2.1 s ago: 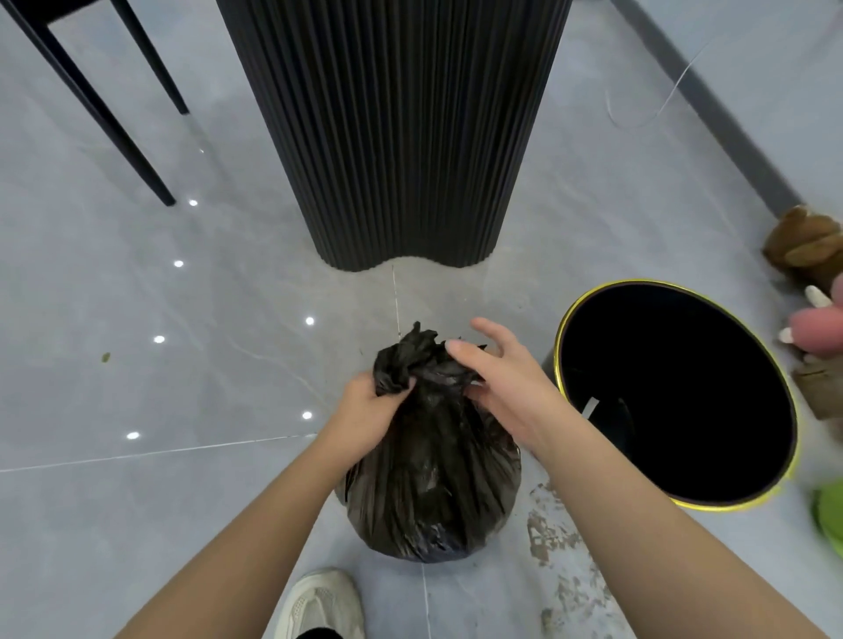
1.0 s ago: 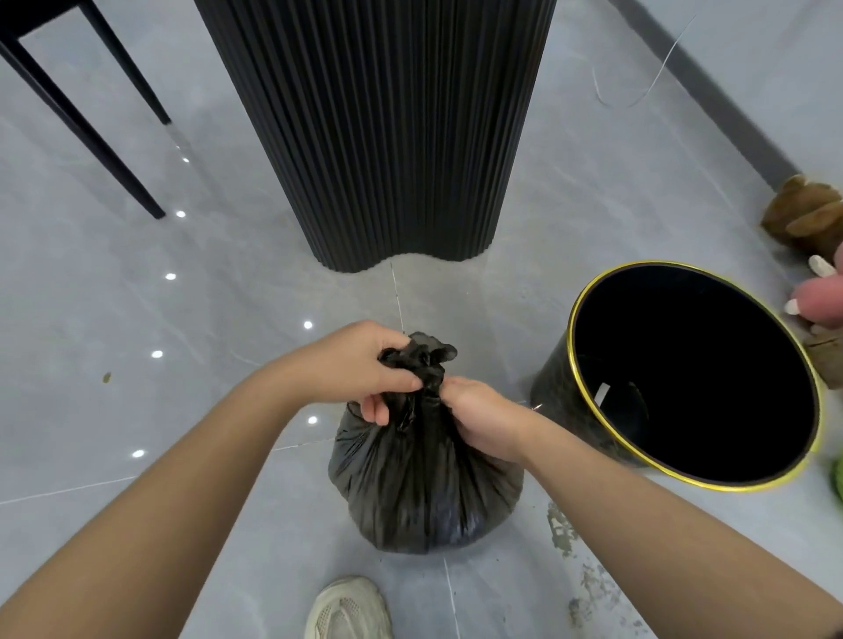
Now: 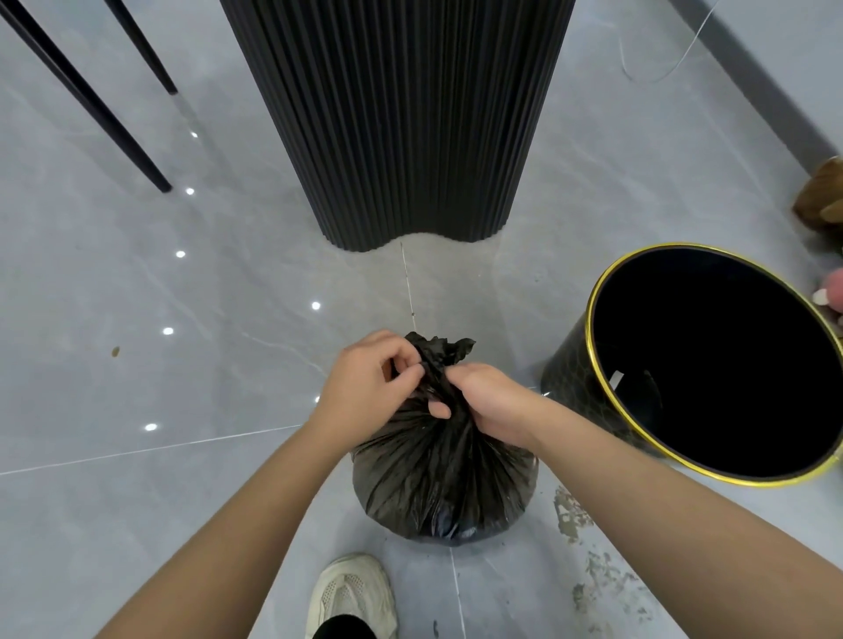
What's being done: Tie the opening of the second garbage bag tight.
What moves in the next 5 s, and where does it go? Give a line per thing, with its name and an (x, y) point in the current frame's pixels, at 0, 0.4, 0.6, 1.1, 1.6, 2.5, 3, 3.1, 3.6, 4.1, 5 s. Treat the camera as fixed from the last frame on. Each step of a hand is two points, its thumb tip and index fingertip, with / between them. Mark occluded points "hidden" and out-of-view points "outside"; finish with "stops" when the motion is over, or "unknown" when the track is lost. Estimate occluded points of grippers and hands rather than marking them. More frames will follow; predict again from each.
filled black garbage bag: (445, 461) (442, 460) (438, 463) (443, 464) (439, 453) (477, 418) (415, 497) (430, 503) (456, 472) (469, 478) (487, 492)
left hand: (417, 370)/(417, 374) (427, 391)/(455, 346) (406, 369)/(408, 384) (416, 424)/(436, 367) (402, 371)/(408, 396) (422, 376)/(398, 413) (398, 377)/(399, 427) (397, 384)/(392, 433) (416, 387)/(409, 440) (410, 386)/(401, 436) (446, 388)/(422, 422)
right hand: (431, 375)/(410, 394) (432, 392)/(435, 407) (423, 388)/(417, 409) (421, 390)/(411, 410) (420, 399)/(428, 418) (421, 386)/(433, 378) (397, 412)/(412, 379) (395, 427)/(396, 393) (410, 434)/(424, 395) (408, 429)/(416, 392) (426, 411)/(456, 394)

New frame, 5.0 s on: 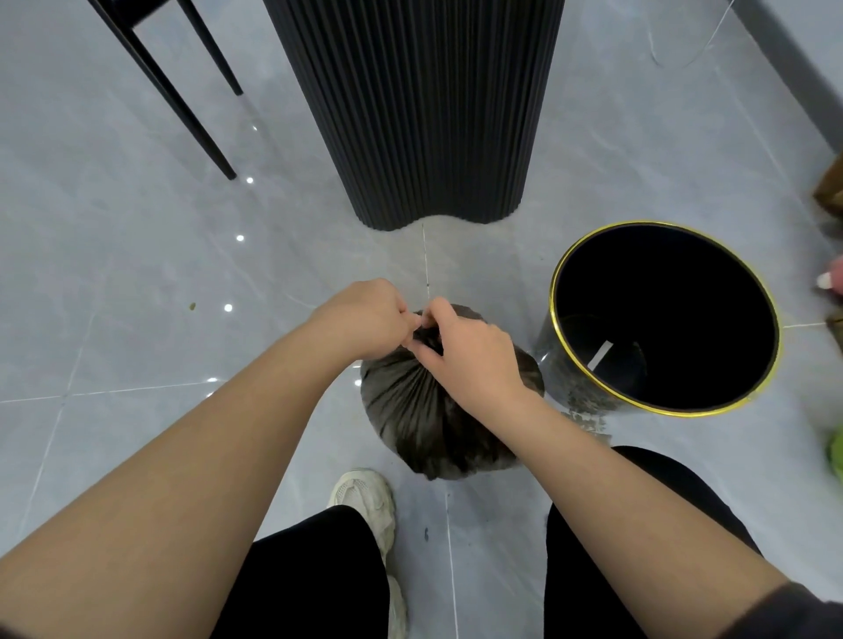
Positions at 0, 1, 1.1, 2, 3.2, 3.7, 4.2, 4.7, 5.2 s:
filled black garbage bag: (445, 393) (446, 398) (444, 381) (459, 371) (445, 376) (448, 355) (441, 348) (443, 355) (448, 370)
left hand: (419, 315)/(402, 340) (417, 318)/(399, 342) (418, 319)/(401, 343) (411, 311)/(394, 337) (407, 313)/(394, 337) (432, 353)/(425, 368) (435, 370)/(422, 387) (445, 300)/(451, 301) (457, 326)/(463, 324)
right hand: (406, 333)/(430, 325) (422, 336)/(444, 343) (420, 335)/(446, 342) (426, 324)/(438, 328) (438, 338)/(443, 353) (448, 332)/(446, 338) (455, 338)/(449, 347) (475, 359)/(470, 366) (467, 345)/(464, 352)

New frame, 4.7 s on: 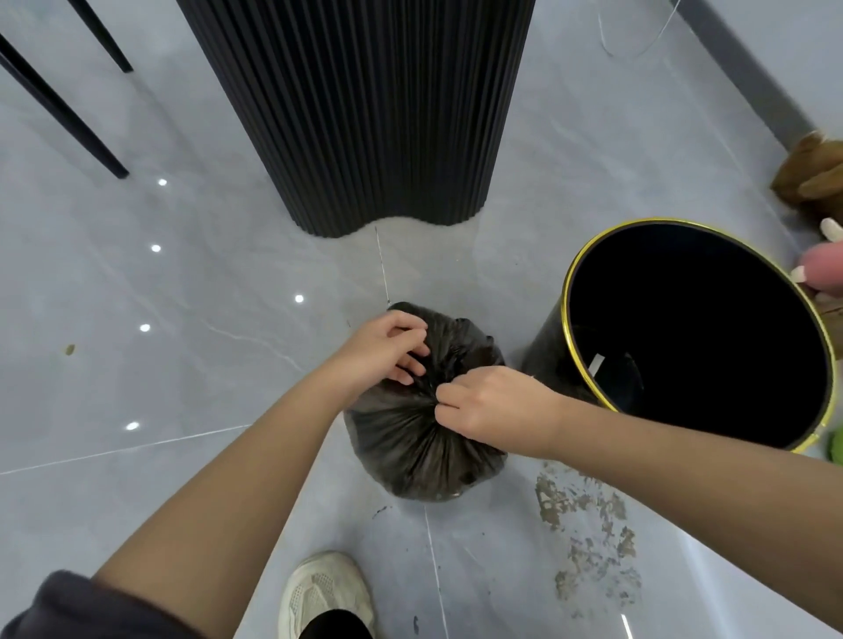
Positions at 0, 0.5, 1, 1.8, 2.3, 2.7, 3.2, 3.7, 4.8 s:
filled black garbage bag: (425, 403) (435, 424) (441, 431) (427, 419) (429, 417) (426, 418) (429, 404) (423, 404) (413, 392)
left hand: (423, 330)/(429, 329) (440, 363)/(448, 359) (417, 360)/(418, 354) (413, 354)/(408, 380) (421, 358)/(410, 381) (425, 350)/(426, 356) (419, 343)/(412, 358) (429, 364)/(436, 367) (432, 361)/(438, 360)
right hand: (468, 405)/(464, 416) (456, 387)/(454, 398) (436, 371)/(431, 368) (439, 371)/(428, 361) (440, 370)/(432, 364) (442, 371)/(434, 366) (447, 361)/(439, 356) stops

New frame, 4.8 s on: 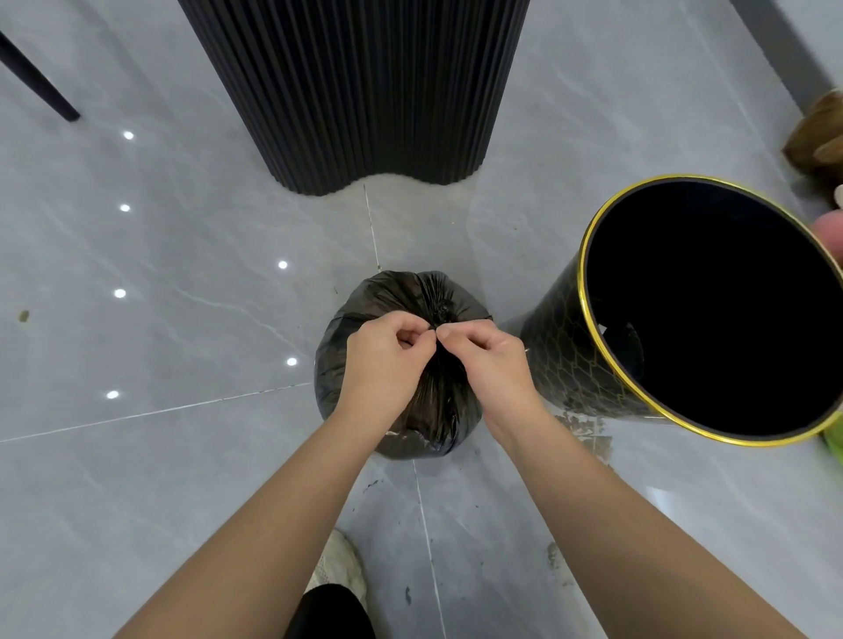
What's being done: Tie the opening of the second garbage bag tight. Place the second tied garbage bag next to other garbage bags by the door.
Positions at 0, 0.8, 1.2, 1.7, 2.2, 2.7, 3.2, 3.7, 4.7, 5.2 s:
filled black garbage bag: (408, 365) (402, 359) (409, 356) (59, 70) hidden hidden hidden hidden outside outside
left hand: (430, 331)/(436, 331) (401, 326)/(406, 322) (384, 345)/(386, 344) outside unknown
right hand: (439, 333)/(434, 331) (439, 344)/(434, 340) (443, 335)/(437, 335) (233, 26)/(213, 1) unknown

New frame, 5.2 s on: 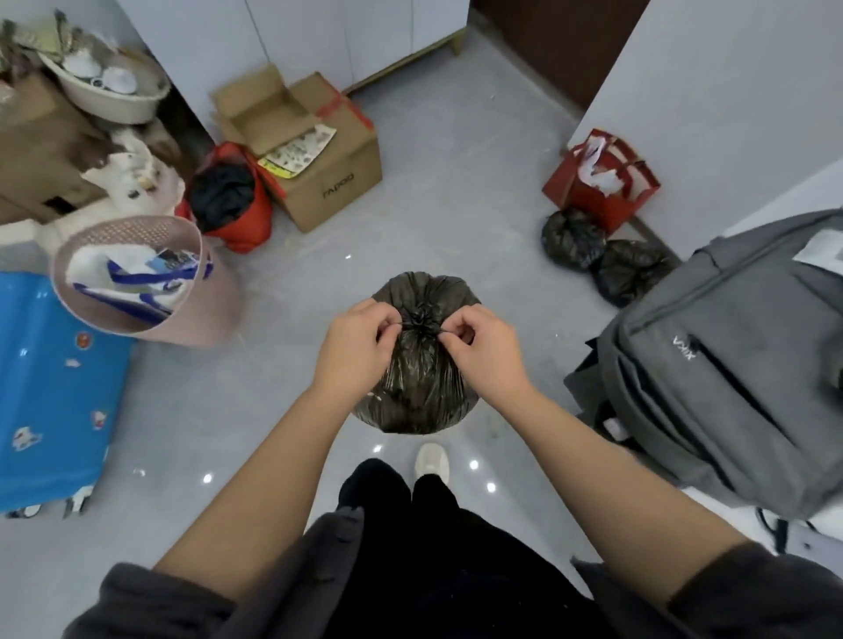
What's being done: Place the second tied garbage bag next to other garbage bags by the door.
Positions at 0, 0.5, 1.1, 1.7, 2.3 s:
filled black garbage bag: (419, 353) (469, 157) (622, 106) (652, 208) (646, 241)
left hand: (394, 327)/(396, 329) (461, 133)/(462, 136) (615, 92)/(615, 95) (650, 202)/(652, 202) (663, 233)/(663, 235)
right hand: (444, 337)/(446, 339) (496, 149)/(497, 144) (639, 106)/(647, 98) (669, 209)/(669, 206) (673, 248)/(672, 245)

